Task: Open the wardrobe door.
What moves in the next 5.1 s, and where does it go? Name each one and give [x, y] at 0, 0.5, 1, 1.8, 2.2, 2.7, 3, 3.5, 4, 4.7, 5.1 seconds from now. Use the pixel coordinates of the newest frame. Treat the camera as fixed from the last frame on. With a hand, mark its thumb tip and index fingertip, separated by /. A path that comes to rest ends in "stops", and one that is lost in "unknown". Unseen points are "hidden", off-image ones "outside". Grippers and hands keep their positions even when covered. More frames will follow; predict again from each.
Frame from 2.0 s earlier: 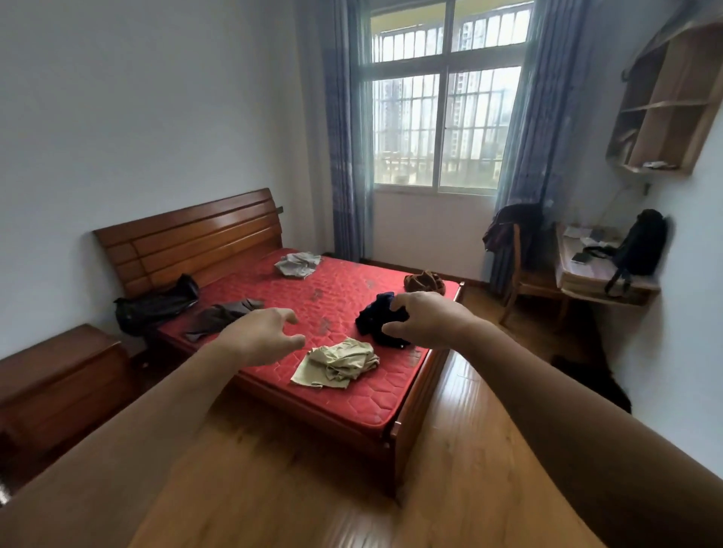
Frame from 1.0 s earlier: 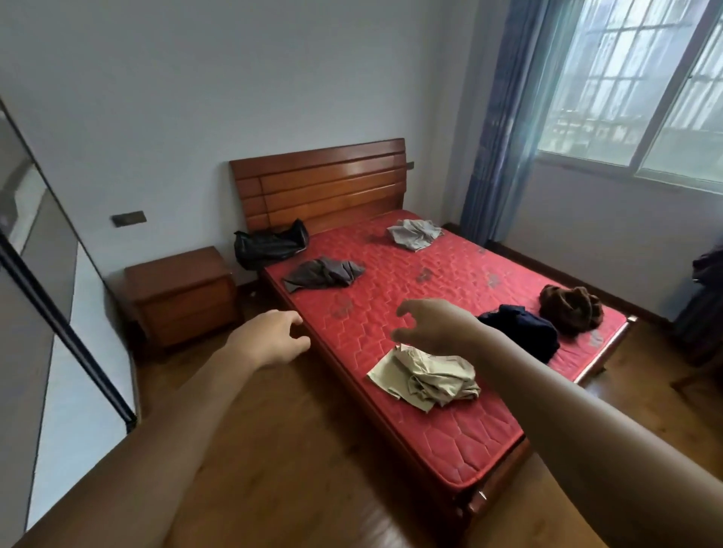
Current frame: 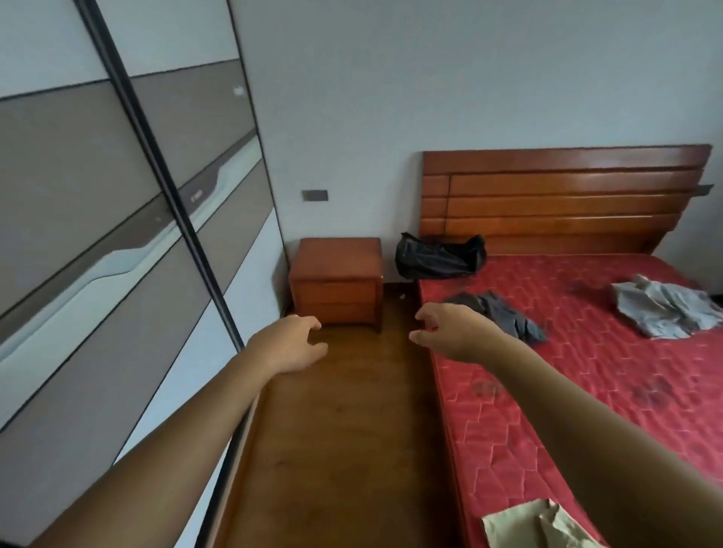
white and taupe sliding wardrobe door: [96, 282] [96, 282] [96, 282] [96, 282] [96, 282] outside outside outside outside [38, 44] [68, 50]
left hand: [327, 342]/[320, 321] [276, 313]/[262, 301] [193, 275]/[176, 268] [67, 322]/[5, 321] outside outside outside outside outside [25, 151]/outside [94, 127]/[32, 98]
right hand: [408, 334]/[416, 315] [338, 289]/[339, 279] [245, 242]/[245, 236] [95, 274]/[73, 273] [38, 269]/[13, 262] outside outside outside outside [80, 132]/[45, 81] [126, 119]/[131, 126]

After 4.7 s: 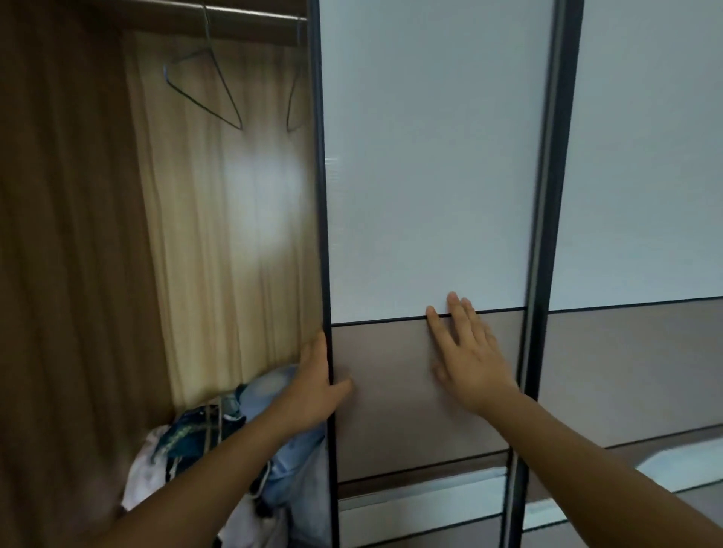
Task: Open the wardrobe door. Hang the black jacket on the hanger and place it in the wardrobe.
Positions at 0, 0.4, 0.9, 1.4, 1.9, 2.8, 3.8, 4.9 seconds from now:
white and taupe sliding wardrobe door: [429, 282] [461, 282] [485, 289] hidden hidden hidden hidden hidden
left hand: [349, 377]/[350, 340] [446, 368]/[418, 317] [458, 385]/[447, 388] [264, 503]/[247, 493] outside unknown
right hand: [438, 361]/[436, 306] [508, 361]/[514, 368] [505, 383]/[526, 393] [350, 452]/[349, 437] outside unknown

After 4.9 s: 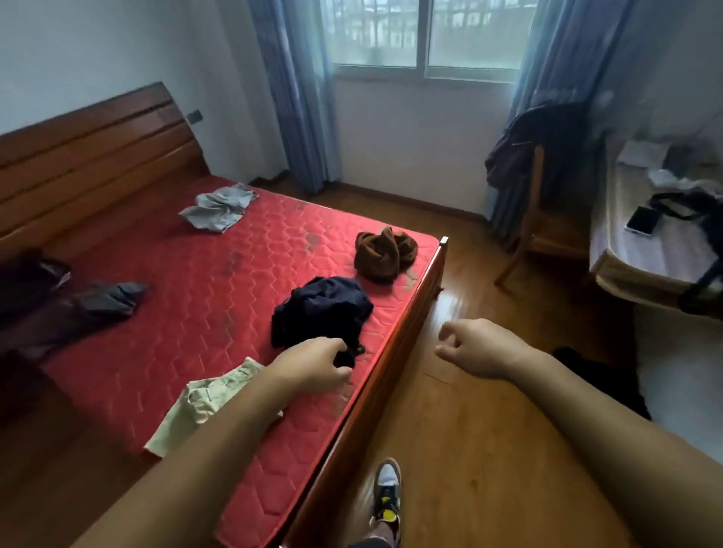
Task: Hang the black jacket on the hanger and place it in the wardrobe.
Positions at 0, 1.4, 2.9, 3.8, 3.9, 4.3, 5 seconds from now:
black jacket: [322, 314] [325, 312] [294, 281] [236, 270] [233, 276] [210, 254] [236, 222]
left hand: [350, 368]/[344, 349] [298, 260]/[287, 261] [236, 209]/[235, 205] [173, 233]/[159, 227] [163, 234]/[152, 225] [143, 163]/[139, 158] [183, 131]/[165, 110]
right hand: [431, 347]/[439, 345] [326, 242]/[324, 243] [274, 192]/[267, 191] [231, 151]/[224, 147] [231, 157]/[224, 150] [202, 121]/[196, 118] [178, 75]/[173, 76]

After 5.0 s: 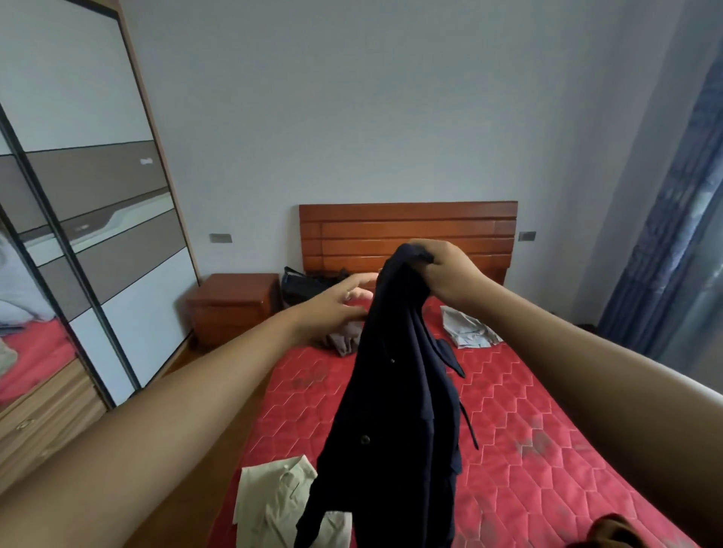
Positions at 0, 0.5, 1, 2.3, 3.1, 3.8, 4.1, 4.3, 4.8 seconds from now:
black jacket: [393, 407] [424, 434] [374, 424] [357, 389] [357, 352] [353, 352] [340, 356] [313, 366] [113, 500]
left hand: [377, 311]/[386, 280] [401, 353]/[413, 343] [386, 301]/[380, 302] [234, 272]/[262, 266] [225, 255]/[253, 251] [214, 257]/[236, 252] [176, 274]/[204, 255] [111, 307]/[148, 275] outside
right hand: [413, 260]/[398, 264] [471, 298]/[452, 301] [412, 332]/[435, 293] [449, 288]/[423, 257] [463, 248]/[441, 240] [453, 250]/[442, 246] [419, 253]/[406, 239] [375, 255]/[360, 235] [192, 306]/[178, 288]

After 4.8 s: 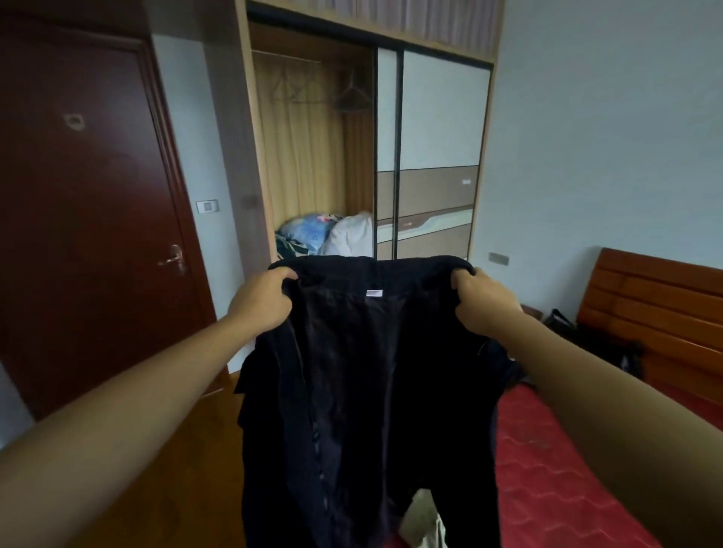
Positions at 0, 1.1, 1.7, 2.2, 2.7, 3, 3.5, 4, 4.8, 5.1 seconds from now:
black jacket: [373, 395] [246, 261] [296, 222] [322, 196] [329, 168] [324, 157] [306, 153] [307, 174] [318, 177] [318, 177]
left hand: [277, 297]/[297, 275] [235, 235]/[245, 224] [285, 186]/[291, 182] [305, 161]/[311, 158] [291, 140]/[298, 139] [274, 131]/[282, 130] [258, 119]/[263, 118] [261, 186]/[268, 184] [285, 193]/[284, 195] [283, 158]/[283, 156]
right hand: [463, 301]/[458, 284] [316, 239]/[318, 231] [343, 191]/[344, 186] [359, 169]/[358, 165] [347, 144]/[342, 140] [333, 136]/[326, 134] [317, 122]/[312, 119] [315, 181]/[311, 179] [312, 192]/[312, 193] [306, 154]/[303, 150]

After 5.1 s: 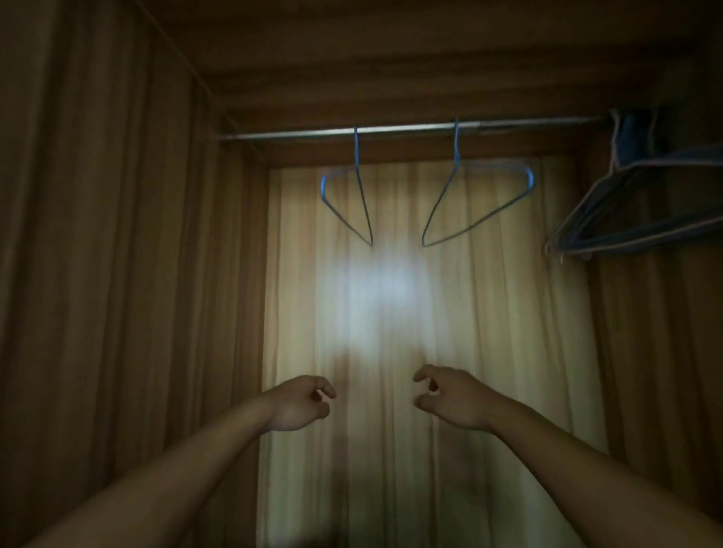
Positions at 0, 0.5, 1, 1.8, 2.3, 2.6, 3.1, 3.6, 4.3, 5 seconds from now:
blue wire hanger: [350, 198] [350, 198] [358, 186] [384, 413] outside outside outside outside outside [393, 473]
left hand: [326, 409]/[335, 399] [309, 207]/[317, 212] [364, 153]/[377, 164] [367, 392]/[361, 363] [332, 508]/[325, 527] outside outside [380, 543]/outside outside [346, 465]/[325, 450]
right hand: [412, 400]/[413, 380] [382, 235]/[392, 231] [353, 146]/[346, 168] [413, 450]/[390, 436] outside outside [410, 537]/[411, 542] outside [421, 542]/[432, 530] [415, 456]/[406, 444]

